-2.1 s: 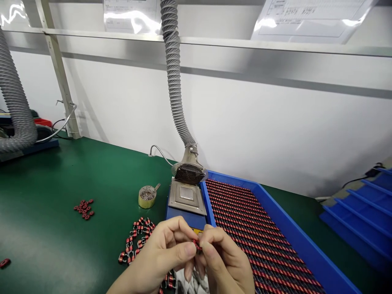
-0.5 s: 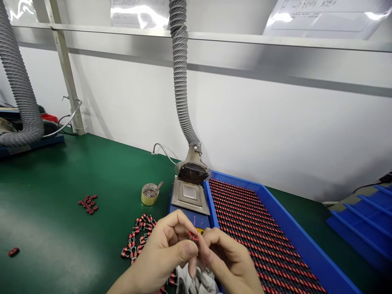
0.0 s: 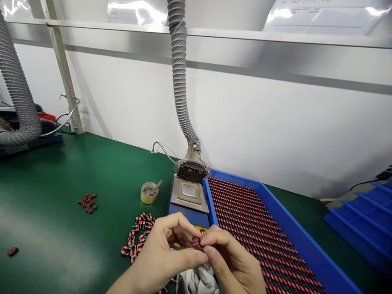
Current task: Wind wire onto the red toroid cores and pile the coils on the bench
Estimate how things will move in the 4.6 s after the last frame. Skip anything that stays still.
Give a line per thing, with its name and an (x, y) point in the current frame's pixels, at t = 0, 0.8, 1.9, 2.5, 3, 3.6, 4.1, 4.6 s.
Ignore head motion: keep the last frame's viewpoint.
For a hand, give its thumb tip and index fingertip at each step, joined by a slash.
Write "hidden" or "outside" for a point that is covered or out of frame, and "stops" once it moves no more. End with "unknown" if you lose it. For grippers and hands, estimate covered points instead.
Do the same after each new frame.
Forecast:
red wire-wound toroid coil: (197, 243) (200, 239) (200, 244) (199, 243) (196, 234) hidden hidden (182, 240)
left hand: (218, 263)/(198, 242) (202, 235)/(200, 238) (206, 232)/(200, 241) (203, 232)/(198, 240) (200, 234)/(205, 231) (209, 258)/(194, 251) (202, 243)/(202, 249) (190, 234)/(197, 247)
right hand: (207, 242)/(199, 248) (206, 234)/(202, 248) (205, 234)/(200, 249) (204, 232)/(199, 248) (208, 235)/(202, 250) (200, 246)/(193, 250) (200, 237)/(205, 246) (205, 243)/(204, 235)

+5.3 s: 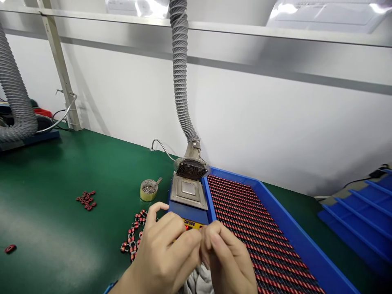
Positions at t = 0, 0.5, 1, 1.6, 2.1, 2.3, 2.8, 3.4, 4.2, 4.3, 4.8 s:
red wire-wound toroid coil: hidden hidden (187, 245) (187, 243) (182, 240) (182, 239) (182, 239) (183, 238) (185, 235) (186, 235) (188, 233)
left hand: (187, 232)/(195, 243) (188, 233)/(199, 246) (189, 234)/(198, 251) (191, 234)/(199, 252) (191, 235)/(197, 249) (191, 235)/(201, 250) (190, 234)/(196, 249) (190, 234)/(197, 251) (199, 228)/(200, 236) (195, 223)/(196, 229) (171, 209)/(172, 217)
right hand: (211, 229)/(204, 257) (206, 231)/(199, 248) (203, 238)/(196, 245) (205, 238)/(198, 243) (198, 239)/(202, 238) (207, 236)/(201, 244) (198, 237)/(199, 235) (203, 241)/(201, 239) (200, 238)/(201, 228) (193, 232)/(196, 227) (192, 233)/(191, 228)

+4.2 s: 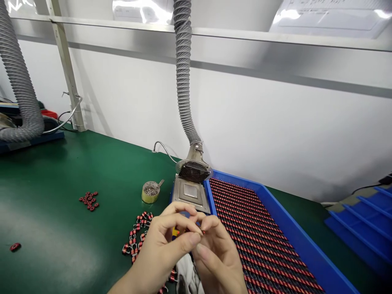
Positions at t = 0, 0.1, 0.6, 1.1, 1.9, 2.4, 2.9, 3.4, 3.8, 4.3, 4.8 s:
red wire-wound toroid coil: (189, 238) (189, 238) (191, 236) (194, 230) (203, 232) (193, 235) (190, 235) (189, 234) (188, 234) (188, 234) hidden
left hand: (202, 232)/(203, 239) (198, 226)/(200, 233) (174, 211)/(175, 220) (193, 232)/(199, 237) (192, 236)/(194, 223) (189, 216)/(190, 227) (181, 215)/(180, 222) (190, 220)/(193, 228) (171, 213)/(176, 224) (183, 220)/(188, 231) (189, 243)/(200, 241)
right hand: (203, 242)/(204, 232) (197, 235)/(199, 230) (196, 236)/(194, 231) unknown

